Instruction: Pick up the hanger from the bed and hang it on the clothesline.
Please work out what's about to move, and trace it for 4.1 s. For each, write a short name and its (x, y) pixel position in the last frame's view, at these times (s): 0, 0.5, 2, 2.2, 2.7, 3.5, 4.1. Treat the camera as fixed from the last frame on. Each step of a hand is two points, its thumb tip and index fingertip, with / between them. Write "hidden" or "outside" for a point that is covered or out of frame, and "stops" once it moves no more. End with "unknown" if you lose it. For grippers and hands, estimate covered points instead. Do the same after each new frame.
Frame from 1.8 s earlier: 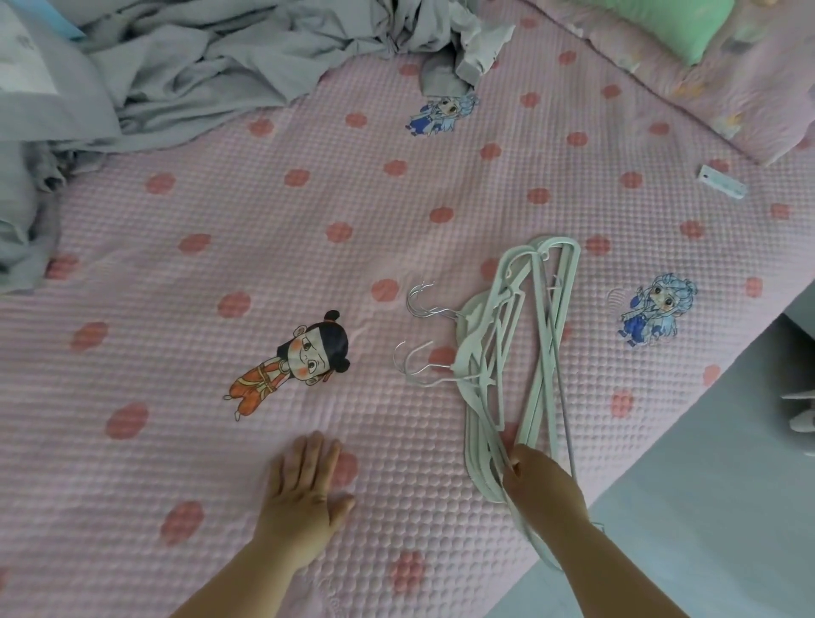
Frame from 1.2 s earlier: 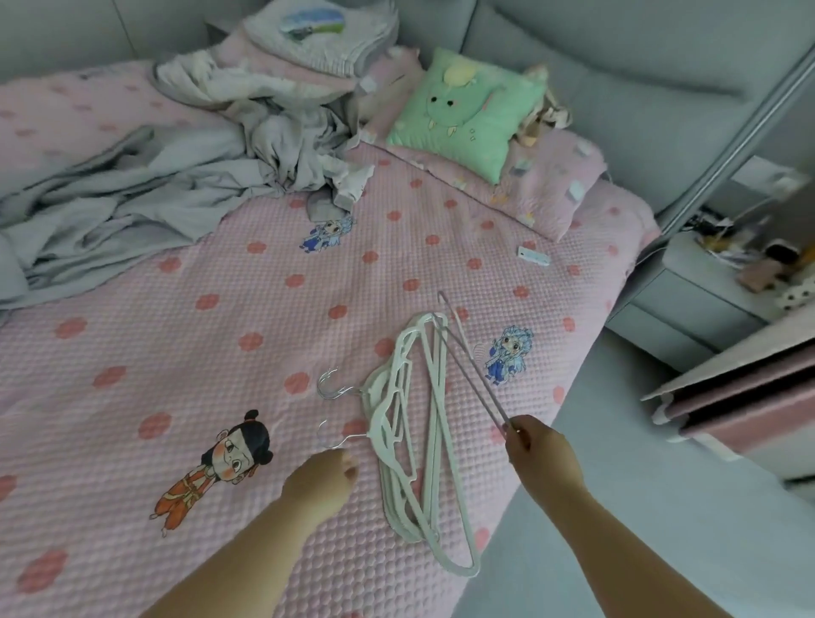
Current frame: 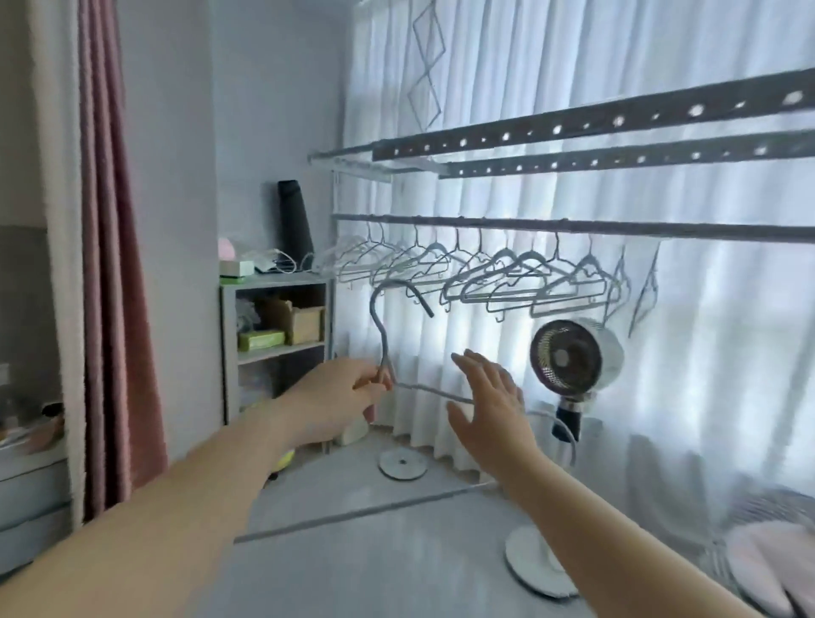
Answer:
gray wire hanger: (395, 446) (607, 426) (657, 298) (662, 303) (663, 312) (660, 304) (660, 304)
left hand: (382, 377)/(395, 392) (635, 364)/(639, 374) (674, 258)/(679, 260) (678, 266)/(682, 267) (677, 276)/(678, 277) (640, 271)/(633, 267) (233, 577)/(269, 573)
right hand: (449, 389)/(449, 339) (682, 388)/(665, 376) (761, 254)/(763, 223) (763, 254)/(762, 222) (767, 254)/(765, 222) (670, 252)/(658, 236) (322, 446)/(301, 452)

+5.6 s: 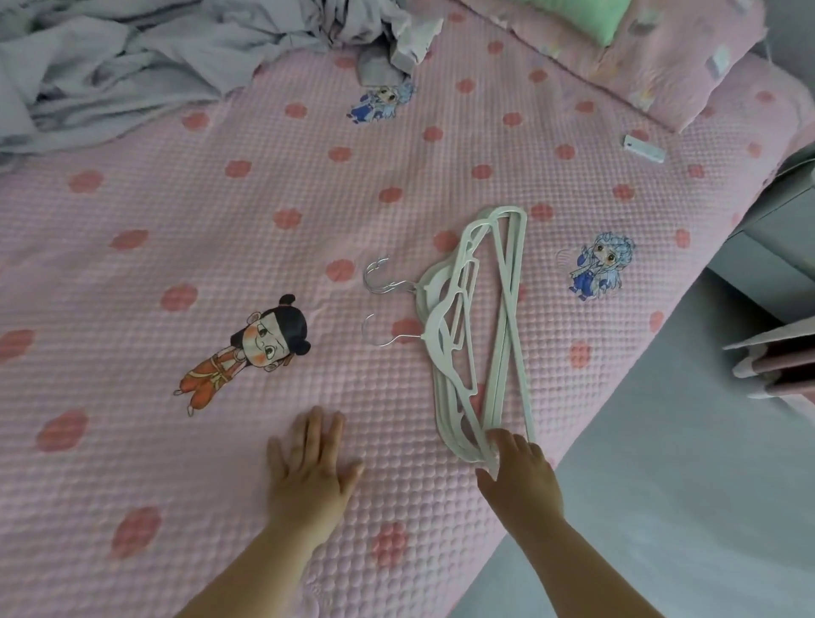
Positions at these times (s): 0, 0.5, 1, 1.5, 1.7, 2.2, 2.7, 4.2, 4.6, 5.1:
white plastic hanger: (478, 344) (517, 345) outside hidden hidden hidden hidden hidden hidden hidden
left hand: (356, 461)/(318, 399) (356, 438)/(331, 394) outside unknown
right hand: (479, 458)/(483, 426) (545, 445)/(525, 424) outside unknown

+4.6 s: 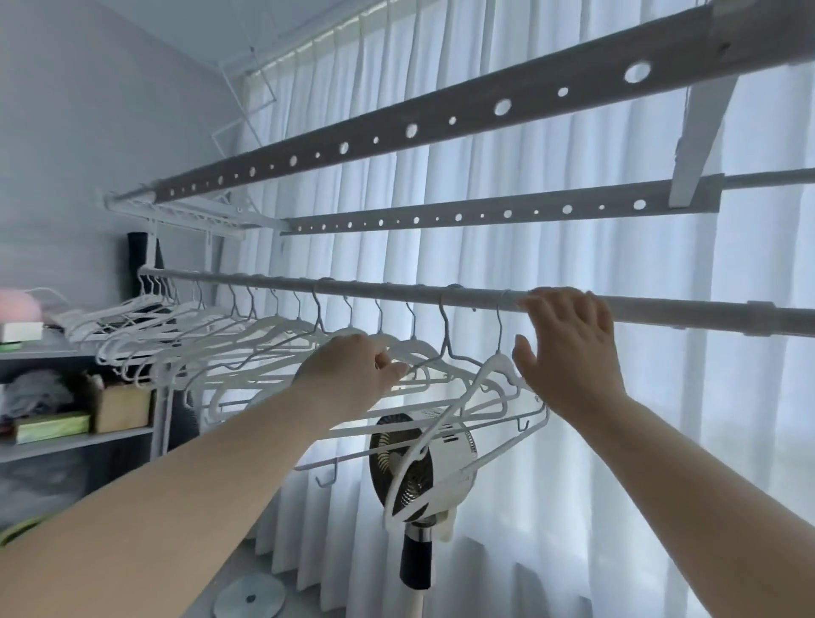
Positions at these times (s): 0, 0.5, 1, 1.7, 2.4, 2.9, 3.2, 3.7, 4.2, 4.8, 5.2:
left hand: (407, 356)/(387, 374) outside unknown
right hand: (522, 350)/(524, 324) outside unknown

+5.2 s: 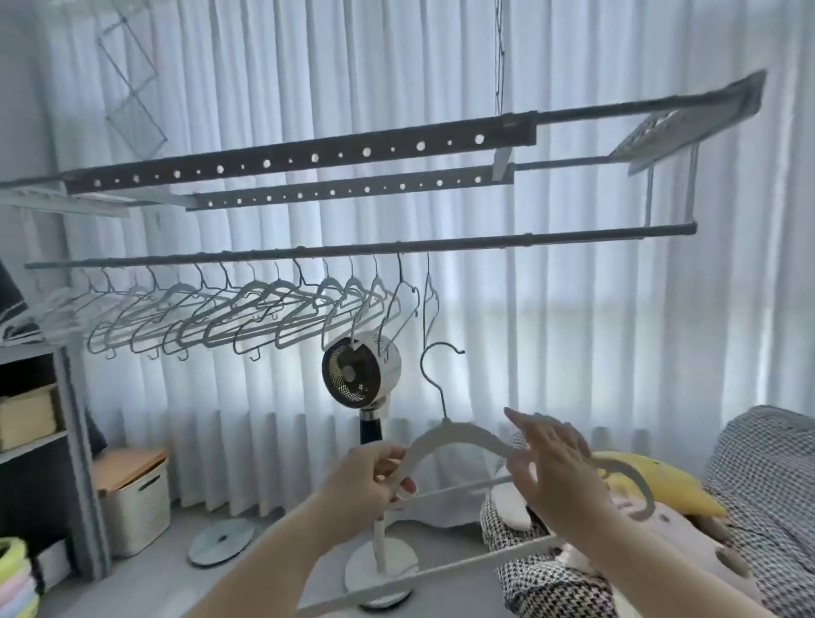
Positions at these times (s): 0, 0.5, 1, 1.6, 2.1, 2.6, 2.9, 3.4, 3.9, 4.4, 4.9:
white plastic hanger: (452, 503) (451, 393) (463, 325) (456, 298) (461, 305) stops
left hand: (400, 475)/(419, 458) (422, 382)/(424, 381) (446, 307)/(450, 313) (445, 280)/(446, 283) (447, 286)/(447, 289) (459, 269)/(443, 282) (429, 272)/(426, 289) (74, 615)/outside unknown
right hand: (505, 443)/(495, 399) (481, 358)/(476, 359) (502, 291)/(499, 272) (521, 254)/(520, 230) (522, 256)/(517, 231) (516, 284)/(513, 262) (495, 255)/(491, 258) (282, 388)/(298, 396) unknown

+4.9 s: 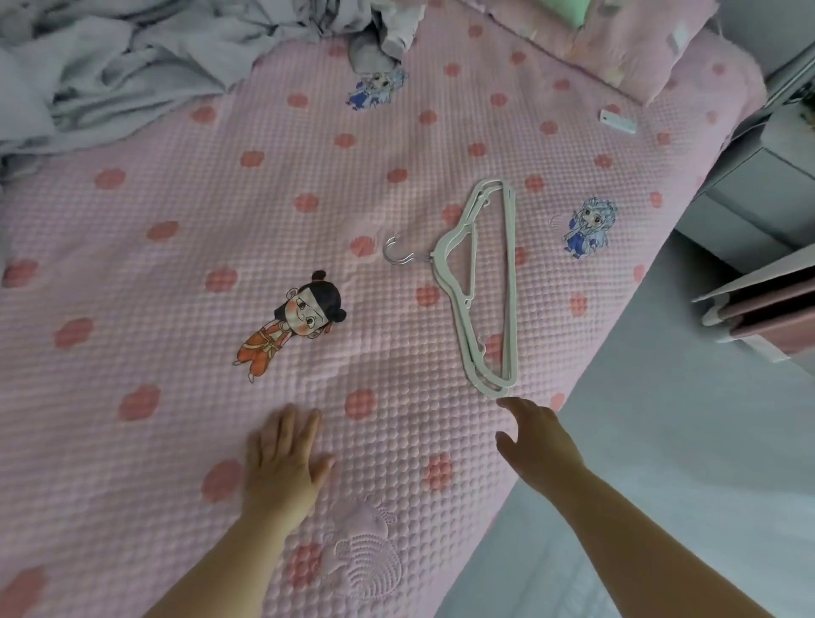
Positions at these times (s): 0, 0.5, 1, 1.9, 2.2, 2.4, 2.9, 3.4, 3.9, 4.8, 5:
white plastic hanger: (480, 280) (476, 291) (515, 295) hidden hidden hidden hidden hidden hidden hidden hidden
right hand: (497, 421)/(495, 384) (471, 385)/(476, 379) (538, 373)/(545, 384) unknown

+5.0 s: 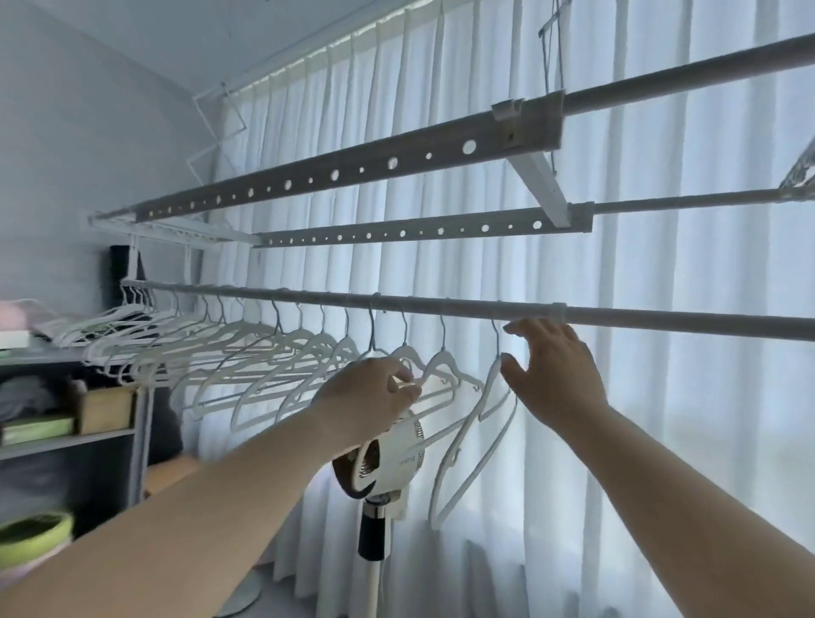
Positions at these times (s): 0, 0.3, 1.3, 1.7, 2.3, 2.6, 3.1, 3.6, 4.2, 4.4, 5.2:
white plastic hanger: hidden hidden hidden hidden hidden hidden hidden hidden outside outside (435, 555)
left hand: (420, 381)/(418, 378) (35, 522)/(55, 526) unknown
right hand: (499, 343)/(498, 315) (180, 414)/(158, 418) unknown

